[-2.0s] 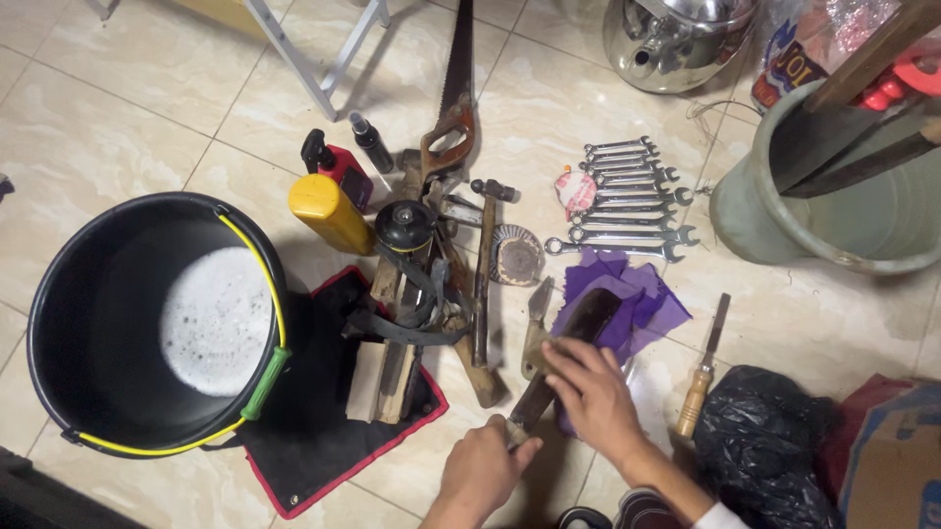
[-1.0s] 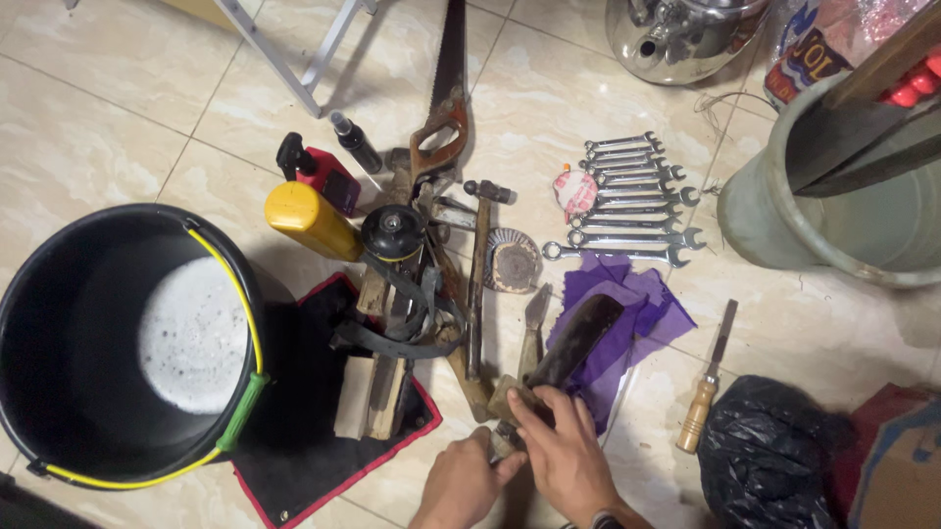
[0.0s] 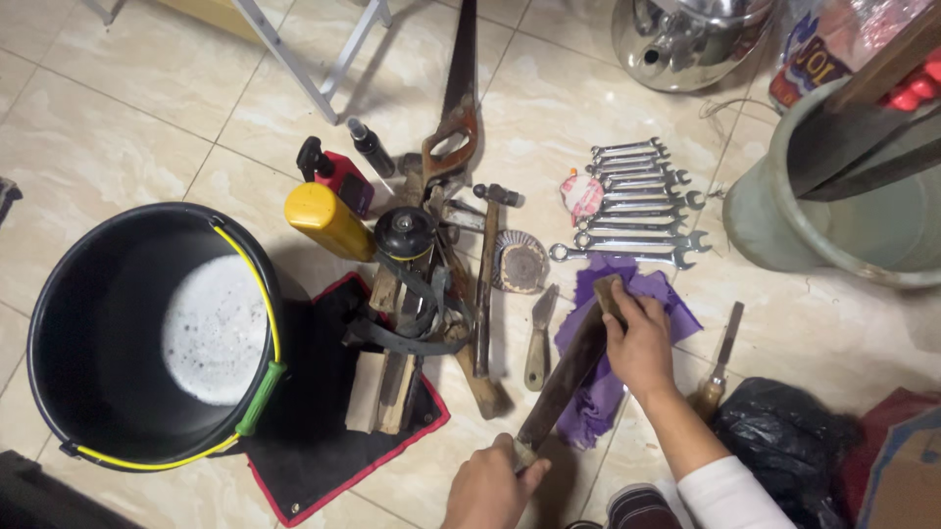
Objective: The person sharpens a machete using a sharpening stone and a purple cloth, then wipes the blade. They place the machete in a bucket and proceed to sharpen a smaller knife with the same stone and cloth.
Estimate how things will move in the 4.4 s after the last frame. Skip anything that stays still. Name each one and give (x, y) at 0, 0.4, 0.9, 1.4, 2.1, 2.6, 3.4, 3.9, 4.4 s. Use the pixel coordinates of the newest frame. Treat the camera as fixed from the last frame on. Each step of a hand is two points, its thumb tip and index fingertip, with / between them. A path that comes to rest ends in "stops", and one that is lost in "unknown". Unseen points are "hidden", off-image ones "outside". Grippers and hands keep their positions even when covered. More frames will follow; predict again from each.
rectangular sharpening stone: (610, 298) (582, 323) (534, 404) (544, 380) (612, 294) (599, 302) (520, 417) (566, 340) (608, 297)
right hand: (607, 319)/(615, 284) (591, 349)/(585, 314) (551, 435)/(534, 391) (557, 411)/(546, 367) (609, 311)/(615, 277) (602, 324)/(603, 291) (550, 452)/(522, 409) (577, 368)/(567, 327) (608, 316)/(613, 283)

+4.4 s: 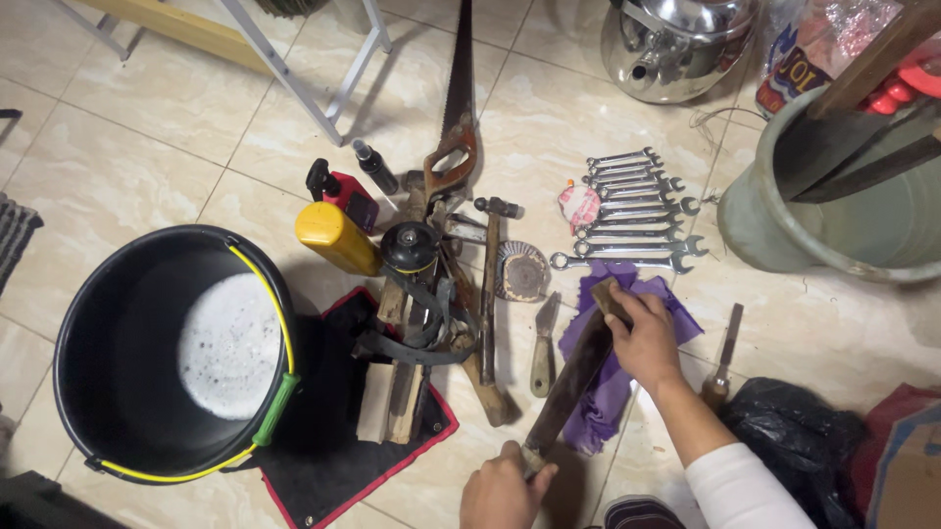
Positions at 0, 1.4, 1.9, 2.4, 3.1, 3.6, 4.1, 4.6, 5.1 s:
dark-bladed machete: (572, 382) (566, 382) (557, 398) (569, 384) (563, 384) (564, 388) (559, 383) (550, 386) (545, 395)
rectangular sharpening stone: (609, 300) (529, 419) (561, 356) (608, 300) (664, 330) (691, 339) (652, 332) (626, 322) (574, 378)
left hand: (552, 471)/(515, 466) (547, 470)/(516, 462) (551, 468)/(514, 466) (554, 469)/(516, 466) (528, 459)/(508, 431) (523, 473)/(499, 427) (520, 468)/(500, 437) (513, 471)/(493, 445) (511, 473)/(497, 456)
right hand: (609, 319)/(613, 286) (550, 450)/(528, 409) (576, 383)/(565, 346) (608, 321)/(609, 285) (680, 332)/(668, 302) (715, 341)/(692, 318) (650, 352)/(658, 314) (629, 348)/(626, 310) (581, 414)/(575, 364)

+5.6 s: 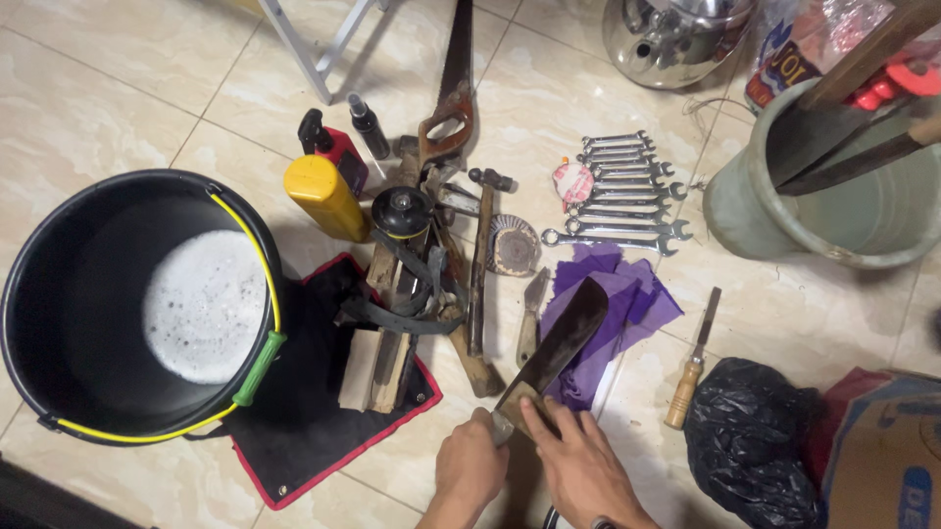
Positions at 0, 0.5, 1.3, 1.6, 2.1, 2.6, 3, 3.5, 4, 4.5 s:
dark-bladed machete: (540, 367) (539, 370) (532, 355) (530, 353) (531, 361) (539, 362) (543, 362) (537, 361) (523, 347) (523, 363)
rectangular sharpening stone: (523, 407) (585, 338) (613, 303) (607, 297) (591, 331) (543, 393) (544, 387) (606, 310) (607, 302) (591, 333)
left hand: (500, 449)/(484, 432) (500, 449)/(484, 429) (475, 429)/(470, 411) (469, 422)/(464, 406) (477, 432)/(468, 413) (495, 444)/(478, 423) (496, 447)/(484, 429) (487, 438)/(475, 418) (452, 413)/(452, 395) (466, 428)/(460, 412)
right hand: (548, 453)/(527, 396) (608, 372)/(588, 330) (636, 331)/(612, 291) (630, 328)/(609, 288) (601, 371)/(596, 324) (570, 445)/(547, 384) (567, 431)/(553, 373) (619, 340)/(605, 298) (625, 333)/(606, 292) (600, 372)/(593, 325)

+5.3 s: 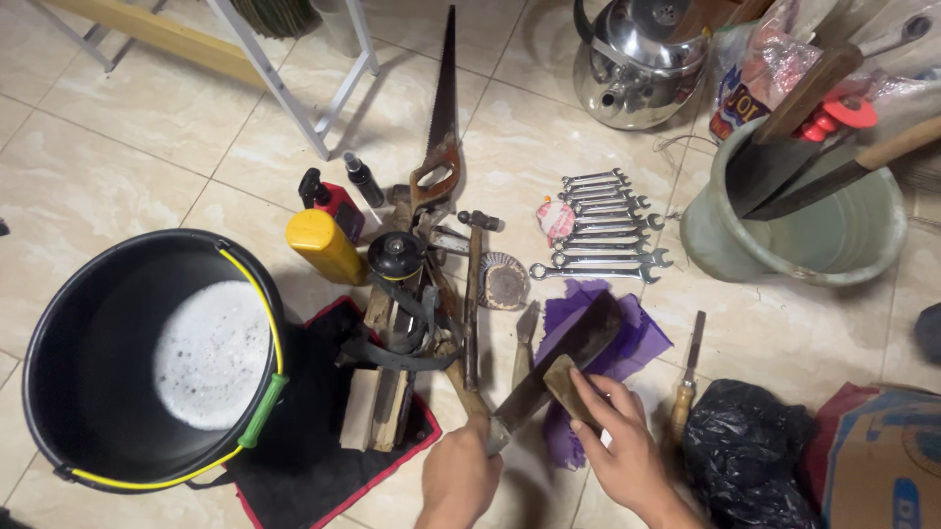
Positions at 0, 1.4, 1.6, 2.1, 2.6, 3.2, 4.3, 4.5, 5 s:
rectangular sharpening stone: (570, 389) (624, 323) (622, 329) (572, 383) (538, 420) (602, 338) (607, 342) (597, 361) (538, 412)
left hand: (493, 455)/(482, 438) (502, 455)/(493, 440) (502, 458)/(493, 441) (506, 463)/(496, 442) (510, 468)/(498, 448) (495, 450)/(487, 431) (481, 442)/(479, 420) (487, 447)/(484, 428) (501, 456)/(487, 438)
right hand: (578, 426)/(576, 373) (638, 352)/(623, 314) (634, 361)/(619, 324) (587, 424)/(577, 382) (563, 464)/(545, 411) (620, 369)/(601, 333) (620, 378)/(608, 341) (606, 399)/(600, 360) (551, 456)/(545, 406)

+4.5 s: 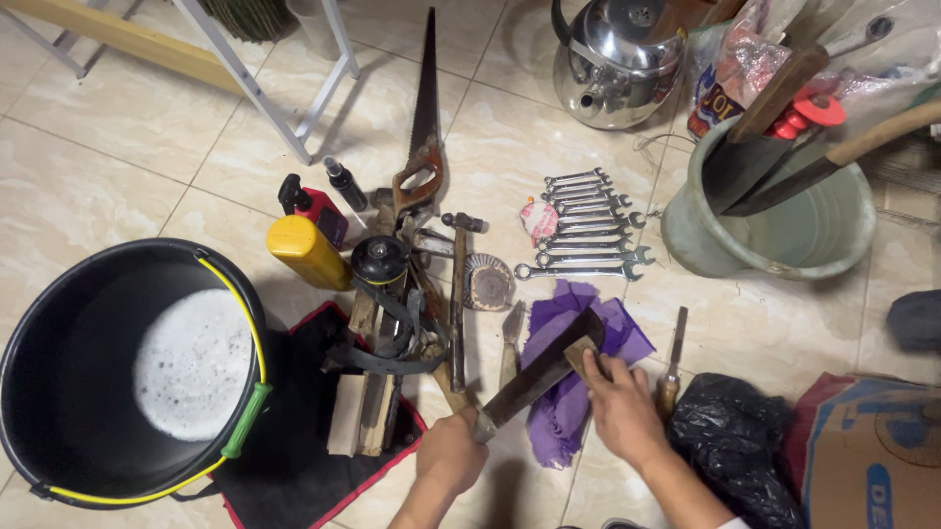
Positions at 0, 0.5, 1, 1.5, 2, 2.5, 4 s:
rectangular sharpening stone: (584, 359) (527, 410) (574, 369) (607, 323) (604, 339) (556, 389) (602, 311)
right hand: (594, 396)/(587, 357) (540, 454)/(533, 405) (589, 410)/(577, 365) (617, 353)/(607, 316) (606, 374)/(603, 334) (565, 433)/(559, 383) (619, 342)/(602, 306)

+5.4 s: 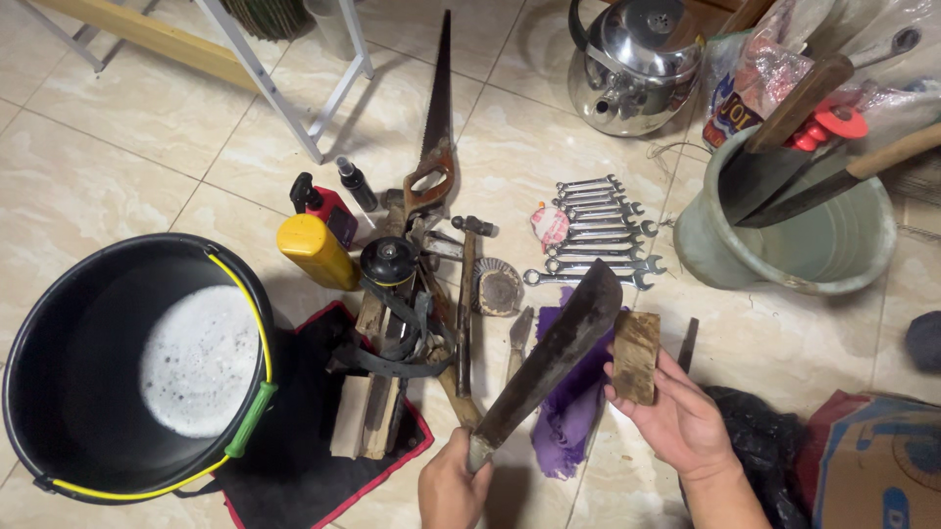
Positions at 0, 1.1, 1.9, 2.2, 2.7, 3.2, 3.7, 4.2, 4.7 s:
dark-bladed machete: (537, 372) (536, 399) (536, 394) (532, 392) stops
rectangular sharpening stone: (635, 356) (656, 379) (613, 349) (604, 348) (588, 353) (540, 405) (537, 412) (607, 347) (628, 350)
left hand: (487, 461)/(473, 435) (493, 474)/(480, 455) (490, 472)/(479, 453) (480, 463)/(475, 450) (469, 459)/(463, 439) (466, 456)/(464, 438) (482, 463)/(471, 445) (471, 460)/(472, 447) (473, 461)/(465, 443)
right hand: (658, 375)/(631, 334) (671, 363)/(627, 369) (609, 364)/(621, 327) (602, 373)/(608, 321) (590, 382)/(593, 327) (546, 441)/(552, 383) (547, 448)/(547, 389) (613, 368)/(613, 324) (645, 344)/(616, 336)

